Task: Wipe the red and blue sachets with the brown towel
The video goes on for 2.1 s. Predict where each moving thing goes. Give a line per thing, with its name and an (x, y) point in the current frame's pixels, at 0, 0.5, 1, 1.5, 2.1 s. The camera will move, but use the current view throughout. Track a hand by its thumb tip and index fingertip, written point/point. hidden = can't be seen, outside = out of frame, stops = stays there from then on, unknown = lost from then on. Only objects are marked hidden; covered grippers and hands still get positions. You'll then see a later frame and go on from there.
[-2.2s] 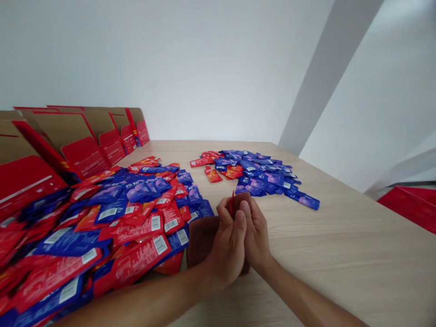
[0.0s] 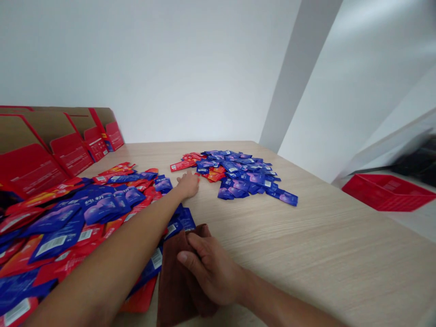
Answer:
brown towel: (178, 282) (199, 260) (197, 284) (221, 258) (202, 270)
red and orange sachet: (194, 179) (196, 184) (209, 198) (222, 220) (195, 228)
left hand: (201, 186)/(198, 180) (201, 185)/(204, 178) (204, 200)/(213, 193) (225, 220)/(231, 213) (210, 217)/(199, 200)
right hand: (178, 253)/(193, 263) (232, 196)/(224, 204) (209, 213)/(197, 215) (232, 196)/(224, 204) (214, 206)/(210, 218)

